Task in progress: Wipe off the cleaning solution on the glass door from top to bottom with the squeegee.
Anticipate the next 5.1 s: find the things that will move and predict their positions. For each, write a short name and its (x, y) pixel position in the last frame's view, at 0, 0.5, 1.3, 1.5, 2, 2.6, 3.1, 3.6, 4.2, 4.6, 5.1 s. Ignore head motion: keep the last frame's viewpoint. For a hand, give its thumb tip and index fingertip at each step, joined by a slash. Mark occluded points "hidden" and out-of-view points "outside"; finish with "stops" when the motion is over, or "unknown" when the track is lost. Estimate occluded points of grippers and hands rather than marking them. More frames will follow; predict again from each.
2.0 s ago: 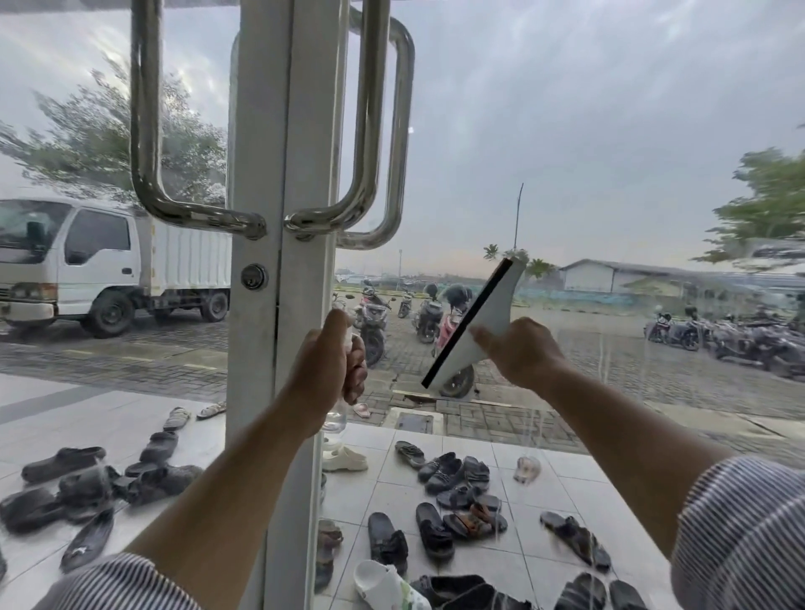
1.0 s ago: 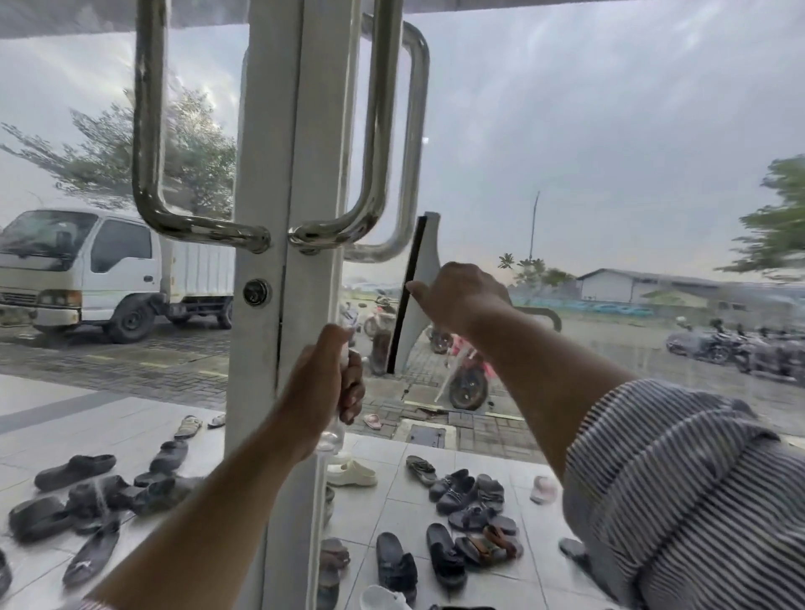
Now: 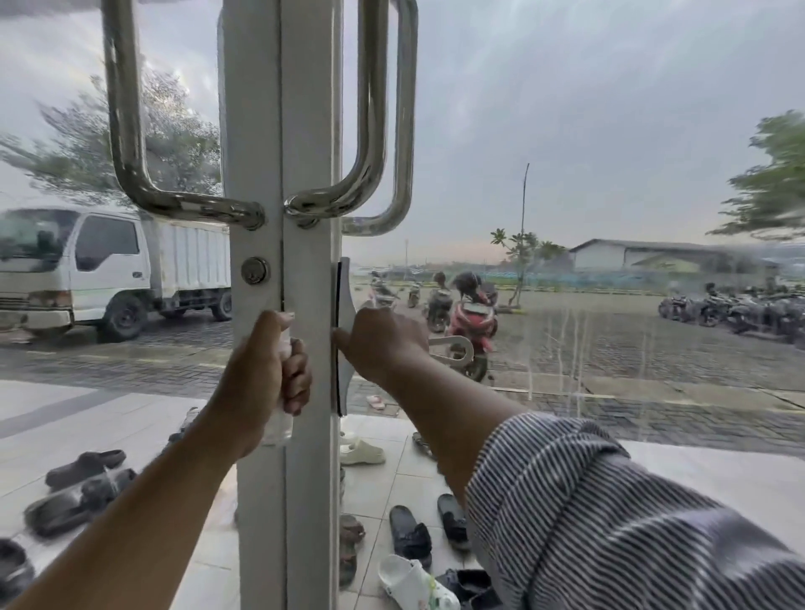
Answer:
gray squeegee with black rubber blade: (348, 335) (462, 335) (528, 324) (591, 312) (715, 382) (726, 297) (747, 346) (776, 250) (708, 329) (602, 390) (793, 255)
small clear spray bottle: (282, 390) (374, 401) (460, 399) (480, 395) (547, 377) (575, 370) (619, 382) (599, 379) (538, 393) (508, 395) (592, 395)
left hand: (293, 318)/(290, 368) (378, 332)/(379, 373) (466, 334)/(473, 381) (485, 328)/(490, 378) (563, 328)/(553, 369) (596, 322)/(580, 363) (653, 323)/(618, 365) (617, 318)/(605, 363) (562, 334)/(545, 377) (525, 329)/(515, 376) (605, 337)/(599, 391)
right hand: (337, 323)/(367, 328) (442, 325)/(479, 328) (513, 312)/(554, 296) (570, 298)/(618, 318) (705, 352)/(721, 398) (732, 260)/(734, 314) (769, 322)/(739, 378) (795, 242)/(759, 276) (706, 335)/(683, 346) (618, 379)/(581, 415) outside/(779, 288)

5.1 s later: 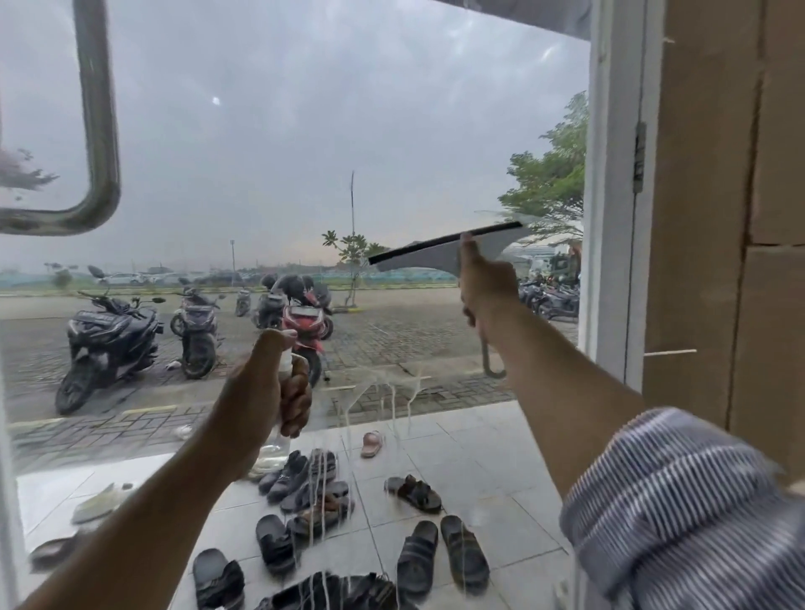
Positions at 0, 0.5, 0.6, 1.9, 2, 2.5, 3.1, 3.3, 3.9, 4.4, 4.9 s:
gray squeegee with black rubber blade: (455, 257) (476, 294) (461, 326) (281, 368) (273, 404) (285, 467) (318, 438) (322, 472) (418, 296) (241, 331) (259, 392)
small clear spray bottle: (282, 400) (307, 413) (305, 416) (141, 471) (147, 483) (155, 522) (193, 470) (203, 460) (137, 523) (28, 535) (54, 527)
left hand: (295, 340)/(289, 394) (322, 349)/(317, 398) (322, 350)/(317, 400) (160, 390)/(156, 441) (166, 402)/(161, 453) (170, 438)/(165, 497) (197, 399)/(199, 446) (212, 383)/(209, 430) (148, 429)/(150, 483) (42, 430)/(40, 493) (60, 429)/(62, 483)
right hand: (465, 231)/(454, 283) (485, 281)/(471, 322) (473, 315)/(453, 354) (291, 352)/(275, 390) (284, 388)/(260, 433) (287, 448)/(269, 505) (316, 420)/(306, 470) (323, 452)/(320, 513) (418, 309)/(406, 313) (260, 312)/(237, 351) (255, 376)/(253, 420)

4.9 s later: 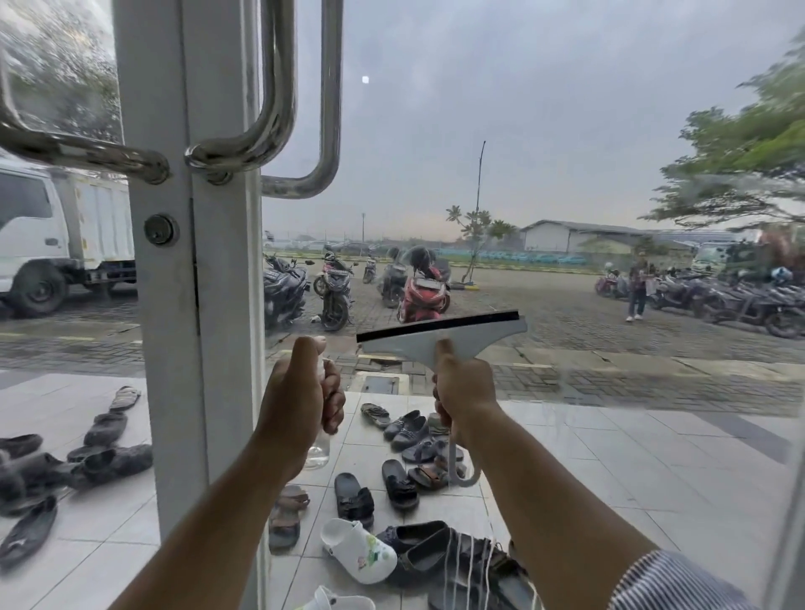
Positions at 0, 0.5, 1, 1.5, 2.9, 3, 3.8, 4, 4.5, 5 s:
gray squeegee with black rubber blade: (440, 345) (340, 294) (471, 317) (380, 300) (683, 333) (703, 351) (729, 305) (705, 366) (578, 401) (440, 415)
small clear spray bottle: (320, 415) (304, 411) (351, 402) (346, 406) (536, 409) (545, 410) (592, 405) (575, 410) (469, 407) (344, 420)
left hand: (320, 345)/(326, 384) (308, 336)/(310, 389) (354, 333)/(356, 373) (354, 335)/(352, 379) (546, 352)/(536, 385) (556, 353)/(546, 384) (605, 339)/(605, 379) (585, 343)/(586, 382) (481, 340)/(477, 377) (350, 346)/(351, 389)
right hand: (440, 330)/(432, 369) (332, 293)/(369, 308) (450, 306)/(491, 323) (362, 290)/(402, 301) (667, 311)/(702, 343) (698, 325)/(713, 364) (749, 276)/(734, 323) (721, 349)/(696, 389) (591, 398)/(555, 423) (456, 402)/(415, 428)

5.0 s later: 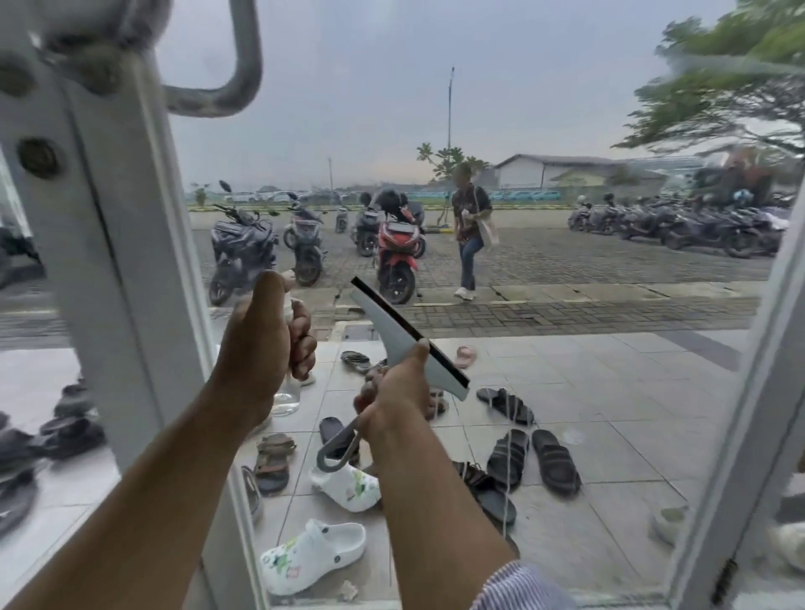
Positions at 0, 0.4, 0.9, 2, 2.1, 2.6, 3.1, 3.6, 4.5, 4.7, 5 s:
gray squeegee with black rubber blade: (402, 348) (460, 292) (388, 348) (358, 278) (360, 271) (384, 366) (510, 380) (549, 362) (642, 290) (644, 312) (597, 412)
small clear spray bottle: (288, 358) (267, 377) (248, 403) (182, 435) (187, 433) (244, 423) (374, 405) (459, 400) (504, 408) (510, 404) (479, 434)
left hand: (288, 278)/(291, 325) (270, 297)/(270, 343) (248, 317)/(252, 369) (191, 345)/(198, 406) (196, 347)/(203, 405) (248, 341)/(251, 391) (380, 335)/(381, 377) (463, 333)/(465, 373) (516, 346)/(504, 384) (526, 344)/(509, 383) (497, 371)/(480, 408)
right hand: (419, 334)/(378, 364) (480, 285)/(442, 315) (401, 320)/(374, 359) (358, 270)/(343, 306) (349, 256)/(340, 292) (366, 364)/(398, 394) (492, 378)/(532, 389) (532, 356)/(571, 374) (645, 268)/(638, 308) (654, 288)/(647, 339) (613, 397)/(591, 440)

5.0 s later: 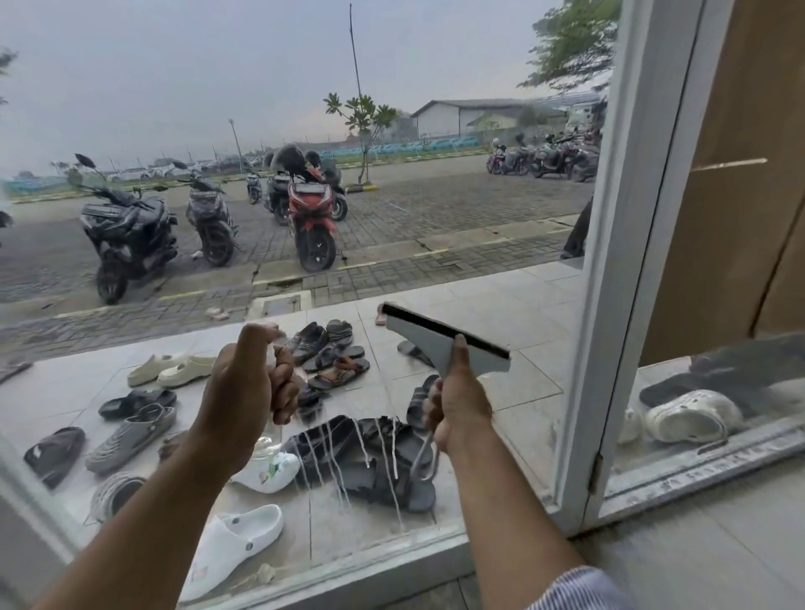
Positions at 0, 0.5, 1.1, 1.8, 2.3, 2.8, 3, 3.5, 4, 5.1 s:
gray squeegee with black rubber blade: (444, 351) (285, 421) (314, 372) (291, 432) (297, 474) (379, 474) (321, 477) (412, 457) (332, 423) (286, 414)
small clear spray bottle: (268, 409) (127, 444) (100, 492) (148, 541) (180, 521) (216, 518) (235, 515) (280, 507) (280, 499) (231, 494)
left hand: (280, 331)/(276, 377) (134, 365)/(135, 416) (102, 407)/(107, 455) (138, 483)/(152, 525) (172, 455)/(182, 493) (213, 459)/(218, 503) (231, 454)/(237, 497) (280, 455)/(282, 495) (273, 442)/(280, 489) (216, 429)/(230, 486)
right hand: (458, 332)/(441, 381) (312, 404)/(280, 461) (333, 356)/(304, 403) (286, 422)/(287, 447) (273, 471)/(287, 500) (365, 479)/(402, 490) (312, 488)/(348, 490) (397, 461)/(431, 478) (321, 424)/(361, 428) (271, 425)/(307, 427)

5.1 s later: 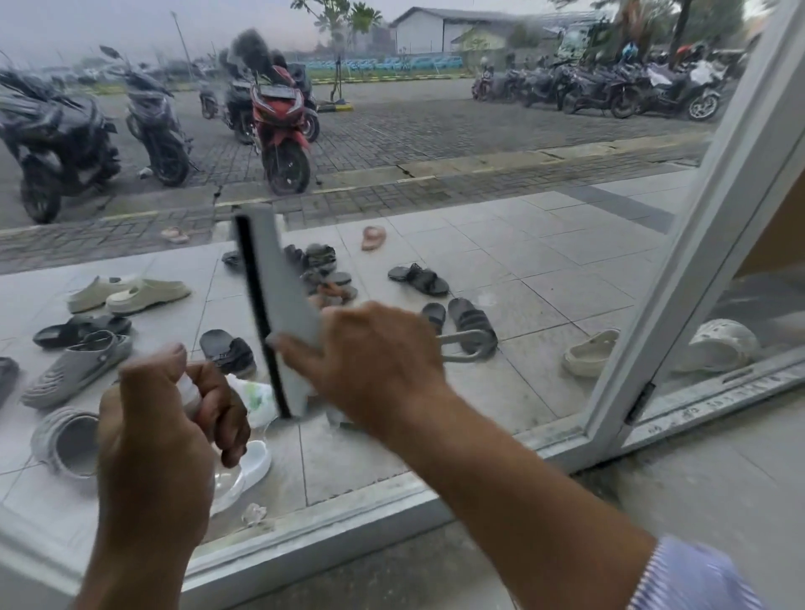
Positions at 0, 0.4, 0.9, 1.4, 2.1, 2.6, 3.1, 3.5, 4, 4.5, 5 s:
gray squeegee with black rubber blade: (289, 321) (442, 326) (463, 318) (479, 328) (428, 374) (291, 433) (334, 347) (302, 452) (332, 475) (400, 406) (389, 479)
small clear spray bottle: (208, 443) (283, 445) (303, 431) (309, 438) (245, 465) (123, 491) (68, 510) (108, 503) (139, 559) (167, 553) (152, 574)
left hand: (174, 340)/(206, 430) (272, 355)/(284, 422) (300, 360)/(306, 425) (302, 360)/(308, 426) (237, 378)/(244, 444) (76, 379)/(113, 478) (30, 402)/(70, 479) (90, 413)/(109, 485) (127, 465)/(145, 525) (153, 459)/(168, 518) (142, 475)/(153, 534)
right hand: (268, 335)/(320, 343) (408, 324)/(444, 352) (440, 303)/(460, 346) (489, 304)/(466, 347) (454, 366)/(423, 421) (313, 419)/(276, 489) (360, 330)/(322, 385) (302, 436)/(292, 478) (320, 472)/(319, 501) (376, 410)/(415, 433) (400, 464)/(397, 526)

